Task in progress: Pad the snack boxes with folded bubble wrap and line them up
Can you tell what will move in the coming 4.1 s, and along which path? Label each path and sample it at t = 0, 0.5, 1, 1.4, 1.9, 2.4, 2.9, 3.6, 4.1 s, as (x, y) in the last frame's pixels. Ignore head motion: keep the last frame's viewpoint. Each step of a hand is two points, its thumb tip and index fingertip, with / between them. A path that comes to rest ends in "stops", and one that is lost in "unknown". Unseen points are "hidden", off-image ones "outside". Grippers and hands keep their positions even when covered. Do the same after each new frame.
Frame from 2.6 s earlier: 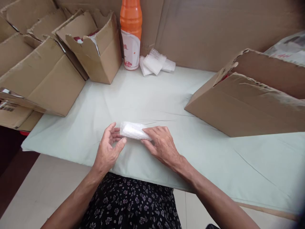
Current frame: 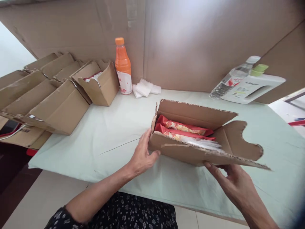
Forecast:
folded bubble wrap: (200, 144) (157, 134) (97, 110) (90, 99) (90, 99) hidden hidden hidden hidden
cardboard box with red snack packets: (198, 140) (147, 129) (84, 116) (80, 109) (77, 109) stops
left hand: (158, 150)/(154, 128) (126, 163)/(116, 143) (90, 152)/(76, 142) (90, 143)/(80, 134) (91, 146)/(93, 141) (88, 148)/(92, 142) stops
right hand: (207, 162)/(210, 164) (165, 140)/(168, 138) (109, 126)/(113, 110) (105, 125)/(105, 114) (103, 129)/(104, 121) (108, 145)/(108, 136) (111, 151)/(111, 140) (116, 154)/(117, 144) (117, 153)/(118, 144)

